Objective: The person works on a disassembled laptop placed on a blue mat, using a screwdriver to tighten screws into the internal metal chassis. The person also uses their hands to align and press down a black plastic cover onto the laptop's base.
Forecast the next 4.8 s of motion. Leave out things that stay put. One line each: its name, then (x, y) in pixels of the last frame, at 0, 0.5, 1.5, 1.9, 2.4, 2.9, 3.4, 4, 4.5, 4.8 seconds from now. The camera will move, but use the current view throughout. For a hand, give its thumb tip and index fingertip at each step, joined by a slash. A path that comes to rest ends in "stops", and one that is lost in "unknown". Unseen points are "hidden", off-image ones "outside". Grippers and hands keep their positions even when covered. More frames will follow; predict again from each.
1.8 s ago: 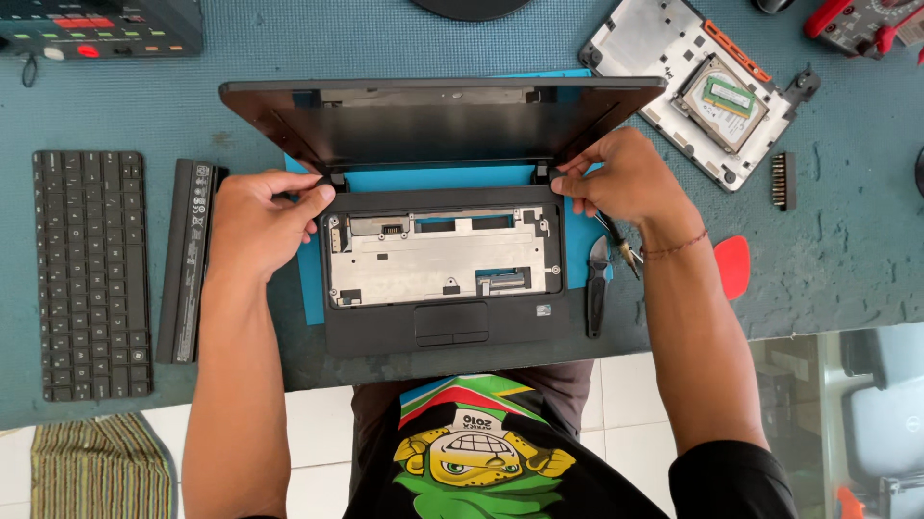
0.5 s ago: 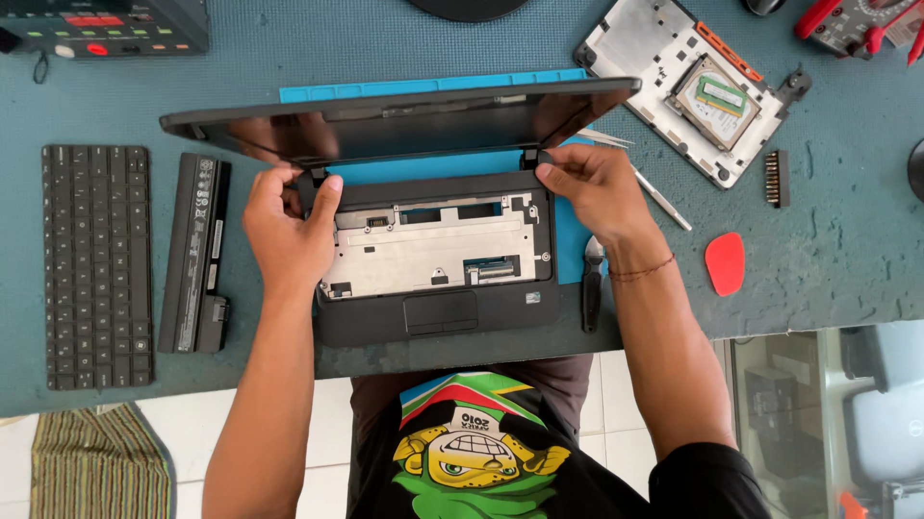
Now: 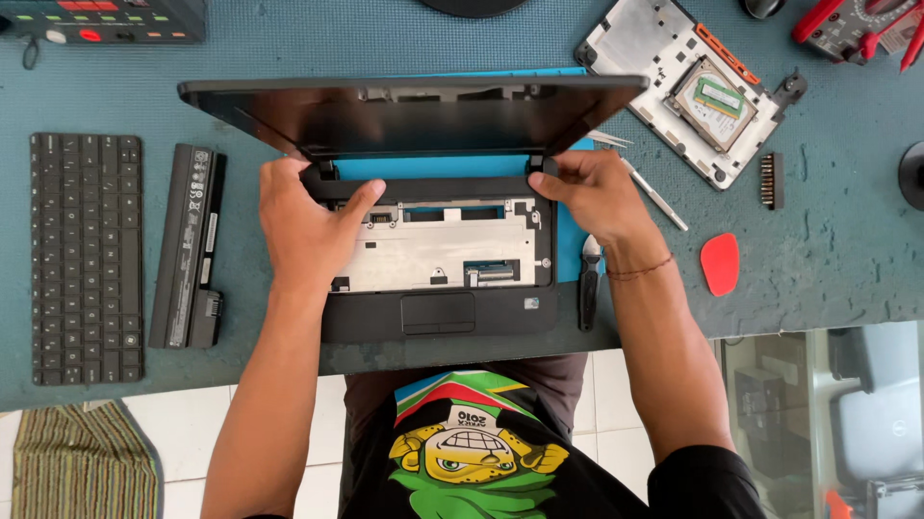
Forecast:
left hand: (376, 182)/(311, 168) (388, 207)/(329, 174) (495, 336)/(485, 336) (385, 349)/(397, 344) (383, 333)/(388, 339) (336, 330)/(341, 337) (331, 306)/(325, 291) (315, 279)/(289, 291) (590, 314)/(589, 302) (607, 301)/(614, 262)
right hand: (540, 178)/(540, 174) (548, 191)/(557, 164) (560, 310)/(554, 310) (548, 300)/(562, 279) (475, 327)/(475, 333) (527, 323)/(529, 327) (521, 328)/(535, 318) (555, 281)/(559, 272) (609, 248)/(635, 224) (611, 250)/(621, 237)

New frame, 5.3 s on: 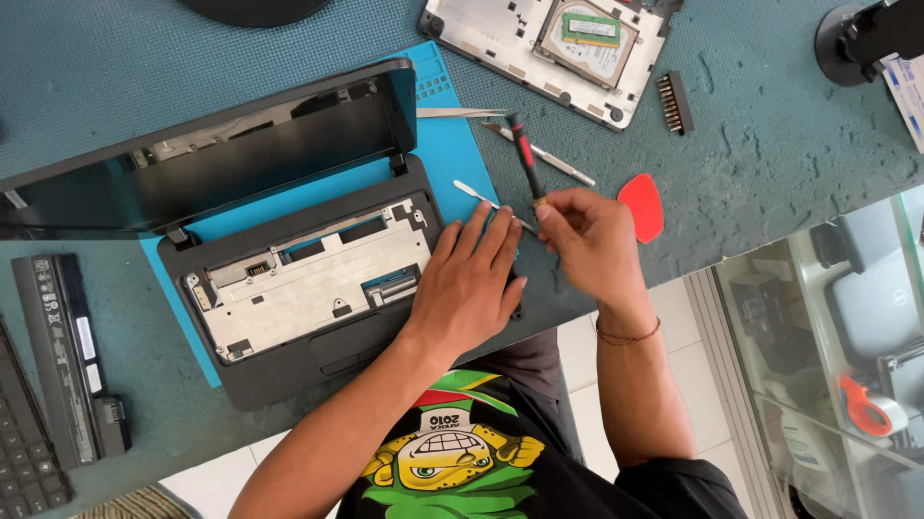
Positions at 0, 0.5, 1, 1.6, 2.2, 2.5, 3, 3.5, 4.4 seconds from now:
black and red screwdriver: (533, 176) (511, 188) (436, 255) (430, 206) (389, 194) (381, 203) (376, 201) (364, 201) (355, 211)
left hand: (524, 276)/(514, 226) (448, 286)/(429, 271) (371, 318)/(375, 319) (408, 290)/(381, 268) (416, 283)/(396, 267) (416, 284)/(396, 268) (419, 286)/(399, 268) (430, 284)/(410, 264) (429, 276)/(404, 257)
right hand: (544, 210)/(542, 205) (488, 235)/(484, 228) (414, 291)/(422, 249) (409, 217)/(414, 180) (375, 207)/(377, 172) (370, 211)/(363, 193) (363, 215)/(366, 179) (365, 197)/(342, 176) (344, 213)/(329, 185)

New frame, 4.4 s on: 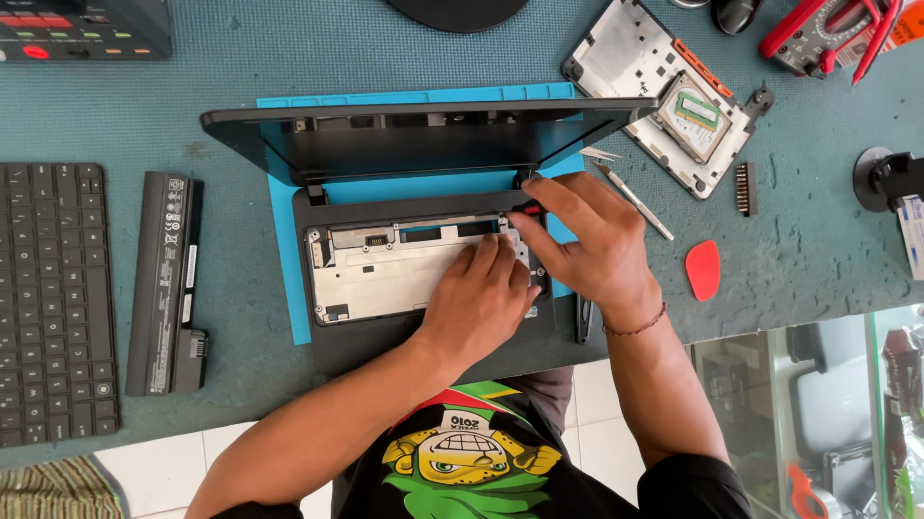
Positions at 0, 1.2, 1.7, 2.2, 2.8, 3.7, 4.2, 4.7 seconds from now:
left hand: (535, 283)/(513, 261) (560, 330)/(517, 267) (558, 321)/(516, 269) stops

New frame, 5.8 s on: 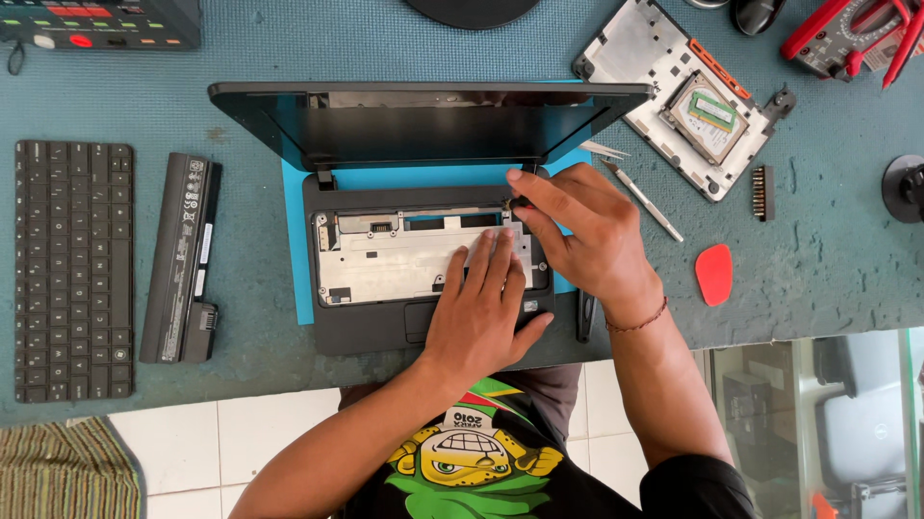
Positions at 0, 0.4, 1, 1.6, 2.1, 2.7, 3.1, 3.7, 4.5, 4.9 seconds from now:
black and red screwdriver: (520, 200) (523, 204) (531, 252) (522, 267) (511, 280) (515, 279) (522, 275) (539, 268) (531, 272) (524, 278)
left hand: (555, 313)/(515, 260) (550, 311)/(519, 264) (492, 278)/(472, 235) (486, 281)/(483, 269) (465, 279)/(469, 273) (465, 282)/(473, 278) (462, 276)/(466, 273) (468, 283)/(469, 270) (462, 275)/(463, 264) (464, 289)/(456, 277)
right hand: (522, 204)/(512, 175) (519, 205)/(513, 179) (561, 252)/(588, 207) (542, 268)/(568, 225) (523, 286)/(556, 248) (530, 283)/(562, 245) (541, 279)/(569, 241) (570, 271)/(590, 257) (561, 278)/(584, 275) (554, 277)/(573, 266)

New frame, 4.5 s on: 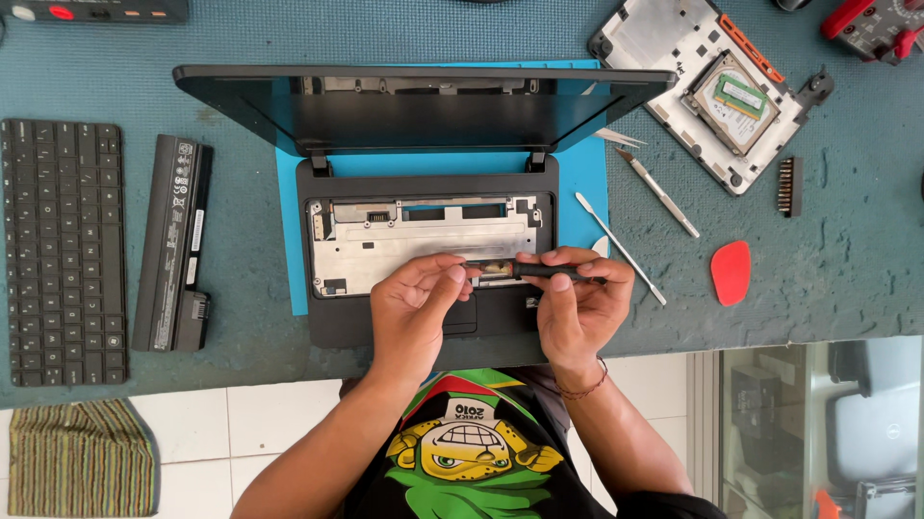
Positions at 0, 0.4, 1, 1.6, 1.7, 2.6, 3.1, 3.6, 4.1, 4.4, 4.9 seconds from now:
black and red screwdriver: (534, 270) (526, 277) (438, 215) (399, 196) (395, 196) (390, 191) (374, 215) (381, 212) (400, 197) (403, 193) (389, 197)
left hand: (461, 272)/(462, 260) (463, 288)/(455, 274) (423, 277)/(392, 238) (420, 275)/(392, 237) (418, 274)/(392, 237) (419, 272)/(393, 235) (419, 274)/(394, 237) (419, 274)/(394, 237) (419, 275)/(398, 249) stops
right hand: (566, 277)/(591, 274) (558, 277)/(580, 265) (447, 225)/(485, 190) (401, 200)/(419, 163) (393, 201)/(406, 165) (379, 198)/(379, 160) (365, 196)/(377, 189) (385, 197)/(396, 199) (395, 198)/(411, 190) (390, 197)/(413, 186) (380, 210)/(373, 178)

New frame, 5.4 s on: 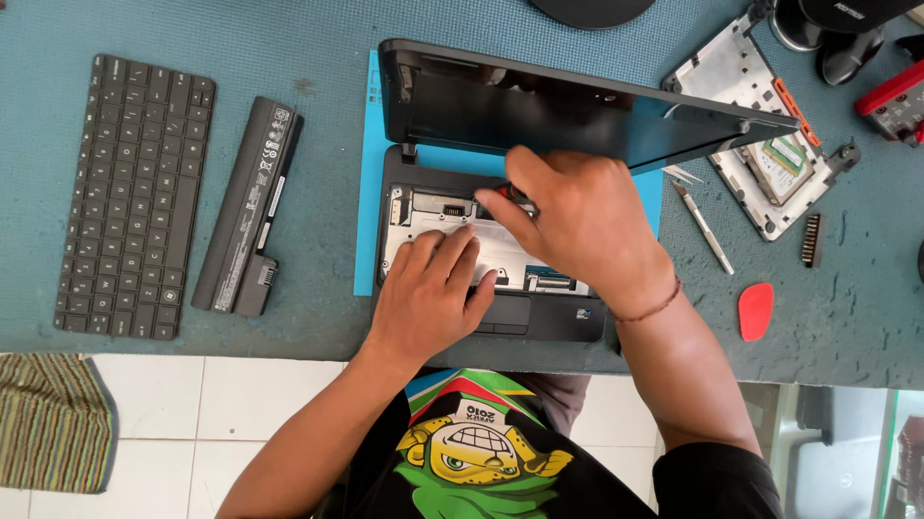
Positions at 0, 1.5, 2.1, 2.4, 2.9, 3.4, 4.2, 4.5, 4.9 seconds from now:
black and red screwdriver: (504, 192) (491, 196) (492, 194) (490, 193) (503, 192) (500, 191) (494, 196) (510, 197) (555, 267)
right hand: (489, 193)/(522, 191) (493, 194)/(507, 187) (493, 204)/(503, 190) (485, 204)/(500, 192) (491, 192)/(522, 187) (498, 197)/(513, 182) (501, 202)/(518, 192) (504, 207)/(517, 194) (571, 274)/(579, 266)

